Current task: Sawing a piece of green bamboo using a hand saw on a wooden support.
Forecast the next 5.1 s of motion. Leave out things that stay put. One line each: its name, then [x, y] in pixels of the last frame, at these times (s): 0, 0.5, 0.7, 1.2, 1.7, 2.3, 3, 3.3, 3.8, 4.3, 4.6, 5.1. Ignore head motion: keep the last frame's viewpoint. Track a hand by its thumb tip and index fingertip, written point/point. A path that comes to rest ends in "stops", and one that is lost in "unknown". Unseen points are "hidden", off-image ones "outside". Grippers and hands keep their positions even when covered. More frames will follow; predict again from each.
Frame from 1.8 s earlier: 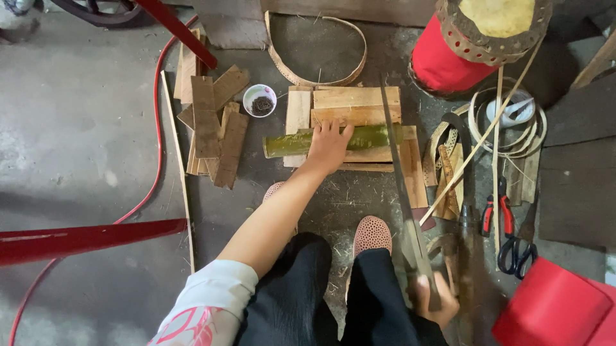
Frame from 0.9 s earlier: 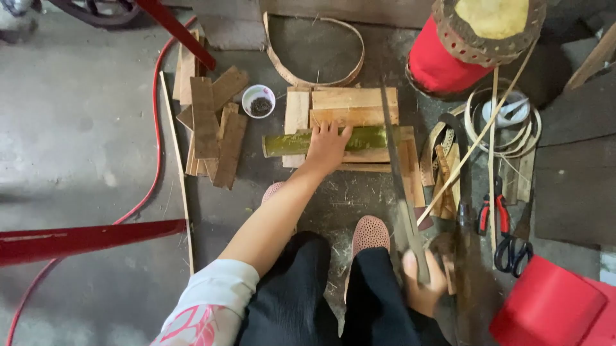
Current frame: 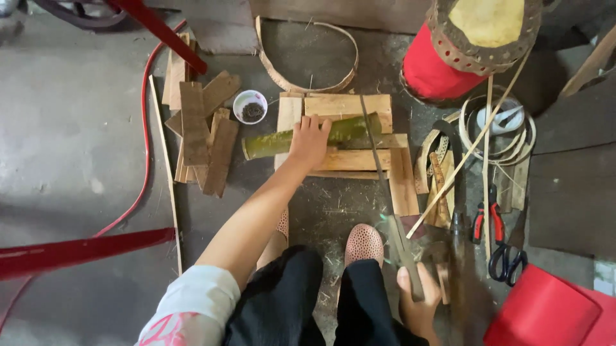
hand saw with wooden handle: [387, 197] [388, 206] [381, 183] [392, 219] [379, 184] [376, 171] [381, 198] [373, 167] [372, 167] [378, 162] [377, 171] [376, 171]
green bamboo piece: [312, 136] [314, 147] [313, 148] [313, 145] [312, 145] [312, 144] [313, 146] stops
left hand: [321, 146]/[327, 123] [322, 153]/[330, 130] [321, 153]/[330, 128] [333, 154]/[333, 126] [320, 157]/[331, 127] [323, 153]/[330, 129] [335, 155]/[328, 134] [334, 154]/[329, 135] [325, 155]/[330, 129] [333, 154]/[328, 132] [328, 153]/[329, 137] [325, 157]/[331, 130]
right hand: [404, 270]/[406, 279] [402, 283]/[401, 288] [394, 258]/[394, 262] [410, 315]/[428, 303] [396, 259]/[394, 273] [388, 250]/[387, 252] [389, 268]/[390, 275] [375, 239]/[377, 250] [374, 249]/[376, 250] [399, 238]/[397, 252] [387, 247]/[388, 255] [391, 243]/[390, 255]

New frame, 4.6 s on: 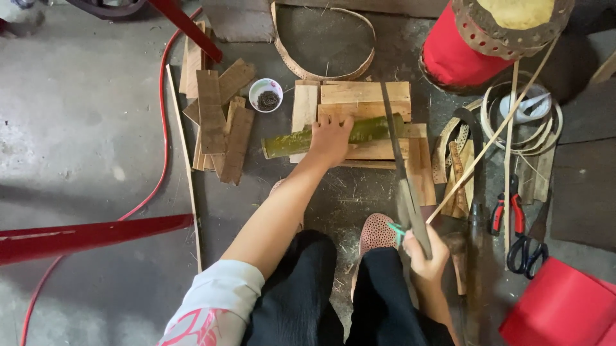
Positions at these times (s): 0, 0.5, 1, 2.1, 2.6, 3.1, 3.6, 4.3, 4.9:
hand saw with wooden handle: [398, 159] [398, 158] [405, 190] [401, 160] [414, 205] [402, 152] [411, 205] [403, 187] [414, 213]
right hand: [407, 235]/[407, 243] [412, 231]/[410, 242] [420, 264]/[419, 259] [412, 219]/[420, 198] [429, 276]/[440, 253] [410, 212]/[419, 193] [425, 275]/[439, 256] [412, 252]/[424, 236] [427, 283]/[440, 263]

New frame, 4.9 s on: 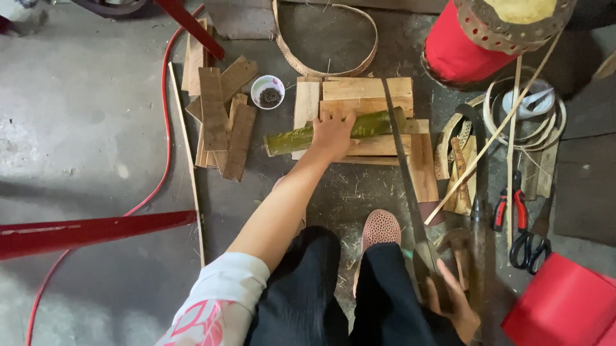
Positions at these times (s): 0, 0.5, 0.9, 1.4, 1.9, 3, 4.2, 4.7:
hand saw with wooden handle: [414, 207] [397, 133] [408, 203] [399, 137] [416, 206] [415, 193] [401, 164] [433, 207]
left hand: [356, 139]/[352, 111] [346, 135]/[348, 118] [346, 135]/[352, 121] [339, 135]/[349, 118] [350, 140]/[352, 113] [354, 140]/[353, 111] [349, 139]/[353, 109] [356, 140]/[352, 108]
right hand: [427, 276]/[439, 255] [398, 180]/[409, 160] [412, 280]/[426, 257] [400, 181]/[411, 160] [430, 274]/[444, 246] [431, 257]/[444, 230] [405, 224]/[416, 205] [460, 283]/[468, 250]

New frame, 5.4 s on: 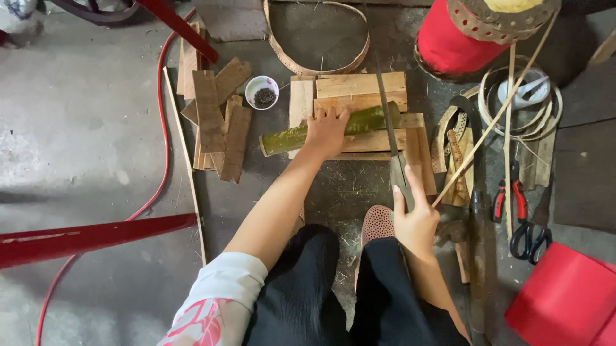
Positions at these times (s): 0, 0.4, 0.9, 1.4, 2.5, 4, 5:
hand saw with wooden handle: [392, 139] [439, 214] [391, 143] [439, 209] [442, 218] [400, 162] [416, 208]
right hand: [394, 189]/[403, 168] [468, 319]/[480, 266] [395, 197]/[404, 180] [477, 289]/[484, 253] [482, 302]/[489, 263] [413, 219]/[425, 199] [432, 292]/[448, 265]

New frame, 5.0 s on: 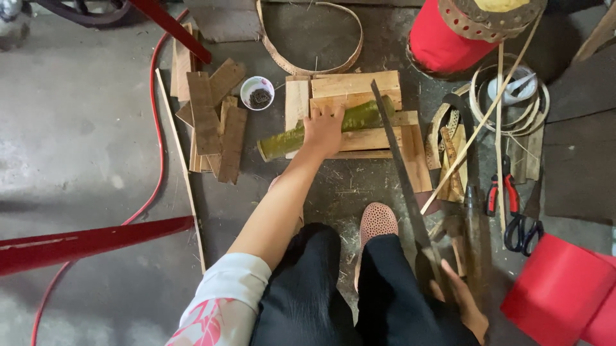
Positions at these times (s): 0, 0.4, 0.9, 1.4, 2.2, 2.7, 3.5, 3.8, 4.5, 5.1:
hand saw with wooden handle: [413, 207] [436, 211] [400, 162] [408, 190] [383, 119] [422, 224] [393, 147] [423, 220] [387, 137] [419, 204]
left hand: [350, 133]/[343, 105] [351, 135]/[342, 106] [343, 136]/[341, 113] [343, 136]/[340, 116] [338, 140]/[340, 109] [347, 137]/[342, 108] [341, 135]/[340, 116] [346, 138]/[344, 112] [340, 134]/[340, 113] [345, 137]/[345, 106]
right hand: [431, 289]/[445, 262] [472, 287]/[481, 257] [409, 208]/[418, 186] [425, 258]/[433, 228] [391, 158]/[400, 139] [460, 282]/[449, 280] [402, 197]/[411, 175] [453, 267]/[459, 258] [392, 171]/[402, 150] [446, 276]/[454, 247]

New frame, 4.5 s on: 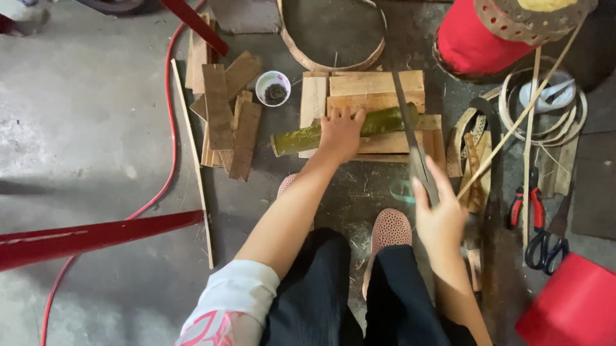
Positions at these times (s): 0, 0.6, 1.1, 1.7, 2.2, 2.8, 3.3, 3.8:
hand saw with wooden handle: [412, 142] [440, 213] [412, 112] [418, 167] [436, 214] [413, 122] [436, 216] [421, 151]
right hand: [414, 179]/[428, 156] [466, 292]/[475, 261] [412, 154]/[423, 132] [425, 219]/[437, 194] [461, 302]/[469, 273] [414, 162]/[427, 140] [443, 292]/[460, 272] [422, 197]/[435, 174]

